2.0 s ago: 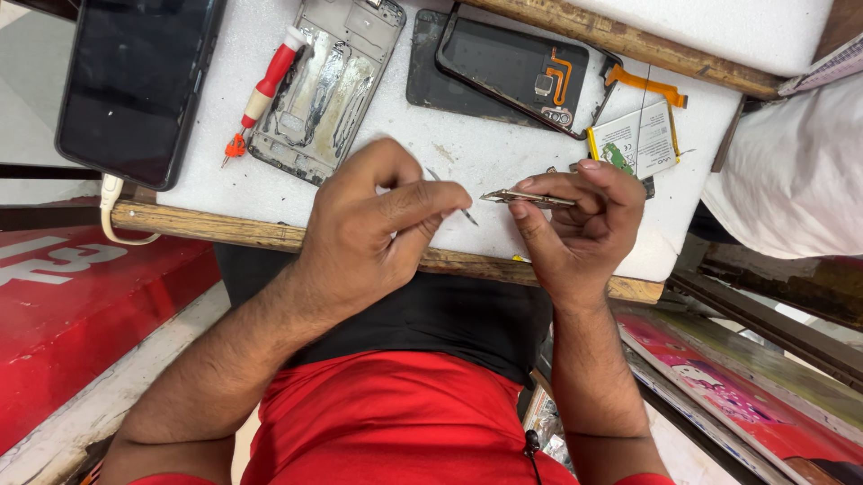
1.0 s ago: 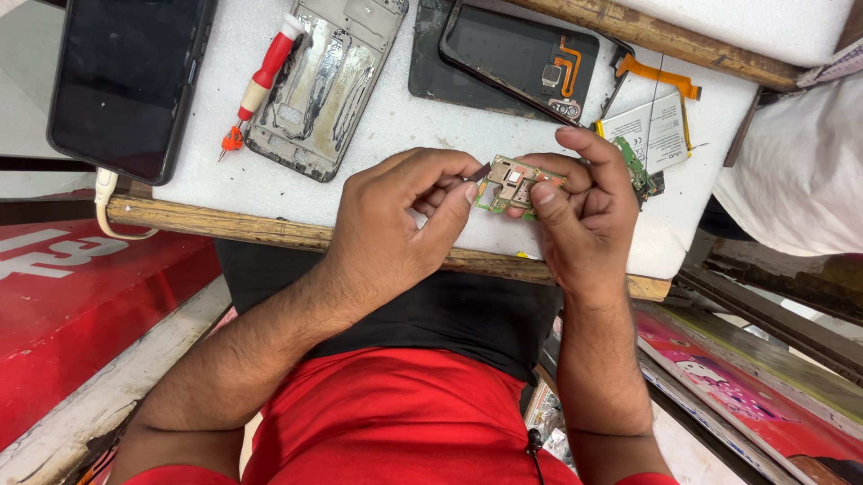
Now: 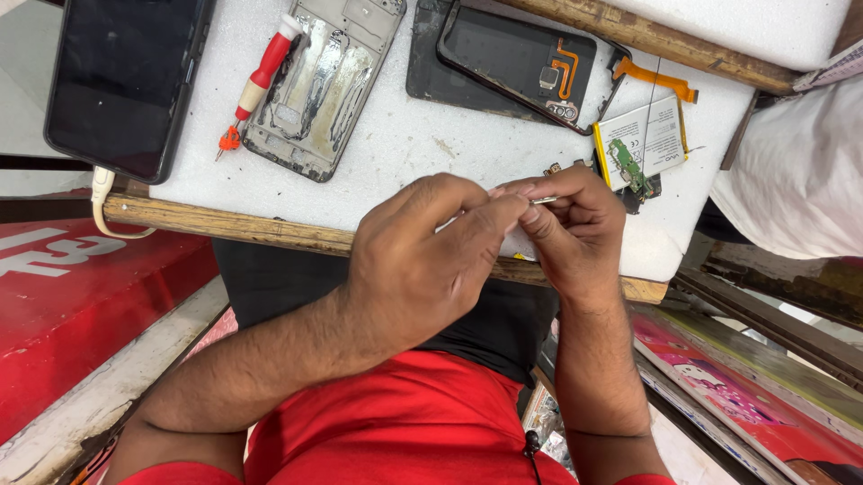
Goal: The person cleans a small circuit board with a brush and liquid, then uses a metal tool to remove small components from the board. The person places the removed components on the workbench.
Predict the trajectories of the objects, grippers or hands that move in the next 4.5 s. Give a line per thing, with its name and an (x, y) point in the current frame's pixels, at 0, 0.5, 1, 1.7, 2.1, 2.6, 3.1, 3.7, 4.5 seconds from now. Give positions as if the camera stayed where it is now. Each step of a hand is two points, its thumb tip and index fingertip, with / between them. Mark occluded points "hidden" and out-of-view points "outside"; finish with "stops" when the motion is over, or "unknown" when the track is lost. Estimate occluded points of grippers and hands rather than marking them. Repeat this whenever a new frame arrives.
small phone circuit board: (539, 201) (527, 198) (518, 199) (506, 202) (506, 202) (511, 197) (527, 198) (514, 200) (501, 200)
thin flat metal blade tool: (458, 216) (517, 193) (515, 189) hidden hidden hidden (514, 198) (517, 182) (500, 186)
left hand: (504, 224)/(516, 199) (499, 198)/(518, 171) (497, 194)/(513, 167) (487, 193)/(497, 178) (490, 189)/(490, 187) (494, 193)/(494, 188) (492, 213)/(506, 178) (498, 191)/(504, 174) (482, 195)/(487, 179)
right hand: (526, 212)/(530, 198) (524, 209)/(530, 189) (521, 201)/(519, 181) (508, 199)/(506, 180) (504, 203)/(500, 187) (509, 200)/(510, 181) (525, 201)/(525, 183) (512, 204)/(511, 193) (491, 207)/(501, 187)

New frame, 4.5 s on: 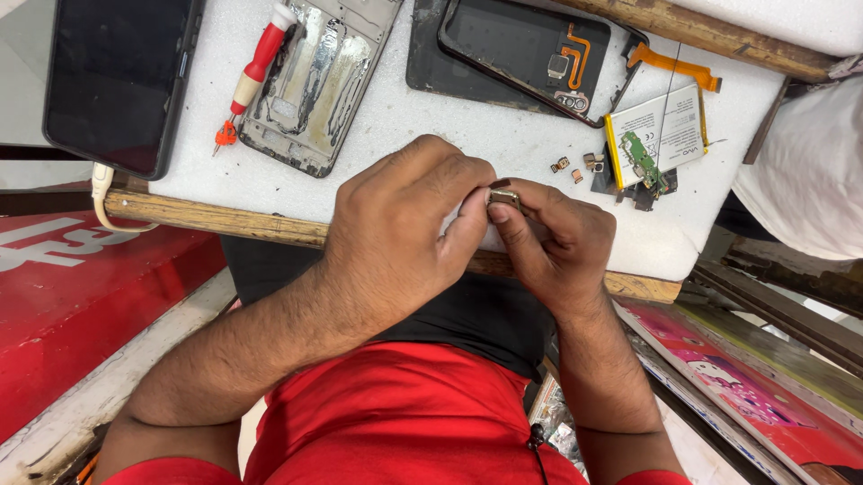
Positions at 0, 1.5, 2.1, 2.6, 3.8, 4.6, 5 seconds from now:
small phone circuit board: (502, 198) (494, 208) (496, 206) (499, 206) (539, 212) (540, 197) (512, 192)
thin flat metal blade tool: (498, 185) (499, 183) (500, 182) (499, 198) (513, 218) (483, 208) (469, 204)
left hand: (479, 195)/(484, 177) (484, 187)/(488, 178) (490, 186)/(493, 175) (490, 204)/(495, 196) (502, 228)/(512, 203) (495, 235)/(496, 217) (453, 212)/(465, 183)
right hand: (491, 205)/(502, 184) (496, 206)/(493, 184) (500, 204)/(492, 188) (501, 208)/(494, 197) (546, 211)/(547, 187) (548, 211)/(558, 200) (520, 198)/(529, 171)

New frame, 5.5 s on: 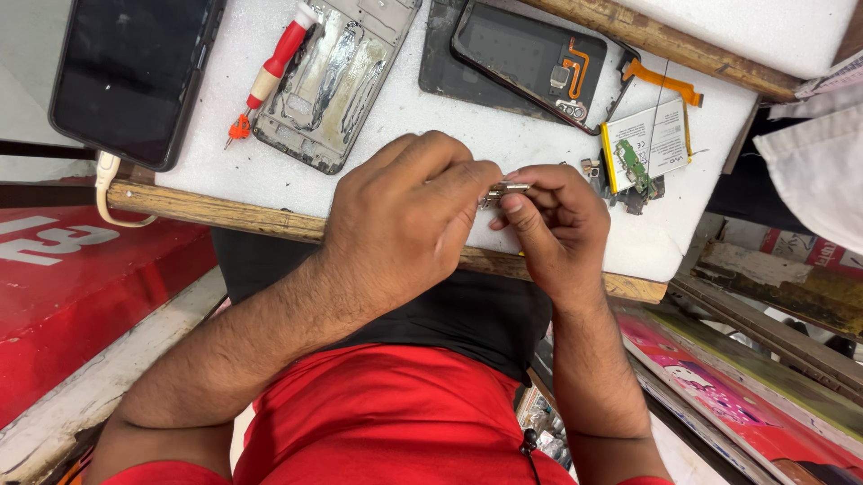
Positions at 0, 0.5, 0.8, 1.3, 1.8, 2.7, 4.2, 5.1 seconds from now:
small phone circuit board: (503, 191) (510, 194) (512, 194) (521, 193) (533, 200) (532, 214) stops
left hand: (472, 187)/(487, 169) (473, 203)/(493, 178) (476, 206)/(495, 178) (491, 212)/(502, 183) (497, 226)/(524, 202) (509, 242)/(524, 219) (496, 233)/(515, 210) (494, 239)/(513, 222)
right hand: (510, 199)/(514, 178) (509, 202)/(513, 183) (511, 202)/(513, 183) (516, 203)/(518, 188) (521, 205)/(518, 196) (522, 217)/(516, 206) stops

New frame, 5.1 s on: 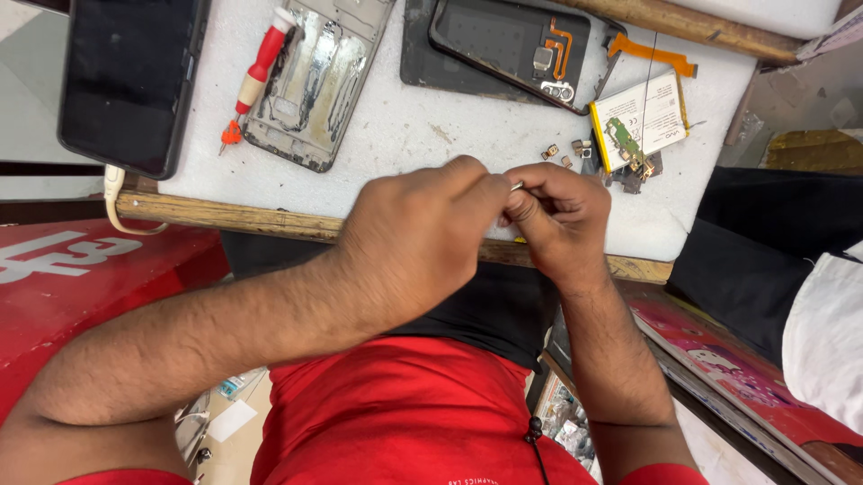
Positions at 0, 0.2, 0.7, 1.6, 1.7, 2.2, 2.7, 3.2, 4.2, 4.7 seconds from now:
small phone circuit board: (516, 187) (513, 182) (515, 178) (505, 186) (505, 187) (507, 184) (515, 178) (497, 183) (512, 174) (501, 184)
left hand: (477, 213)/(494, 194) (472, 207)/(487, 190) (490, 211)/(495, 188) (480, 209)/(501, 172) (476, 211)/(501, 172) (482, 205)/(498, 176) (496, 208)/(500, 194) (488, 197)/(498, 170) (489, 216)/(492, 196) (473, 197)/(507, 160)

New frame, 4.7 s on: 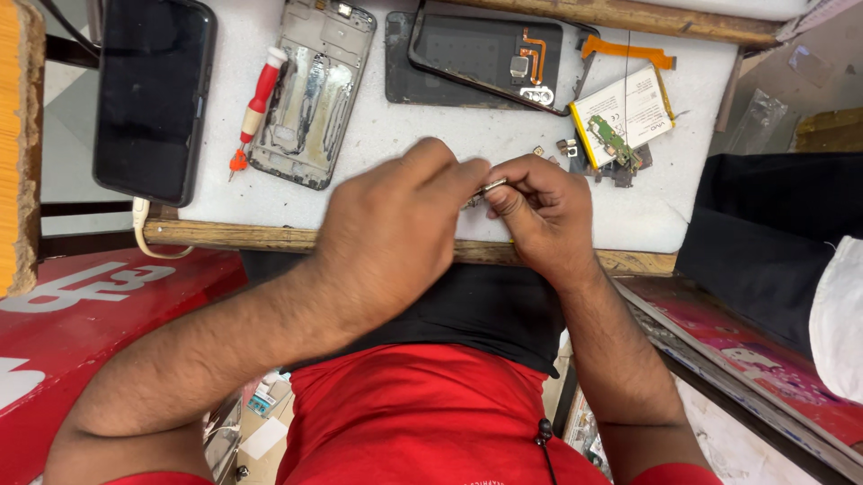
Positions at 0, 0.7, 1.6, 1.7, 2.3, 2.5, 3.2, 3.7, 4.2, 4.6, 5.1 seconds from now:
small phone circuit board: (488, 190) (493, 187) (492, 192) (494, 189) (492, 187) (494, 184) (473, 193) (503, 180) stops
thin flat metal blade tool: hidden hidden hidden hidden hidden hidden (440, 192) (471, 192) (484, 184) hidden hidden
left hand: (453, 202)/(479, 165) (465, 211)/(479, 175) (455, 220)/(465, 192) (462, 218)/(469, 193) (471, 192)/(471, 186) (475, 186)/(471, 188) (416, 206)/(438, 175) (452, 203)/(463, 179) (483, 192)/(472, 187) (481, 190)/(471, 182) (484, 187)/(467, 194)
right hand: (491, 189)/(489, 184) (486, 192)/(486, 184) (485, 195)/(486, 190) (485, 194)/(486, 189) (485, 185)/(490, 182) (487, 180)/(492, 177) (507, 183)/(506, 166) (518, 188)/(519, 169) (525, 174)/(524, 162) (519, 174)/(529, 164) (517, 174)/(525, 169)

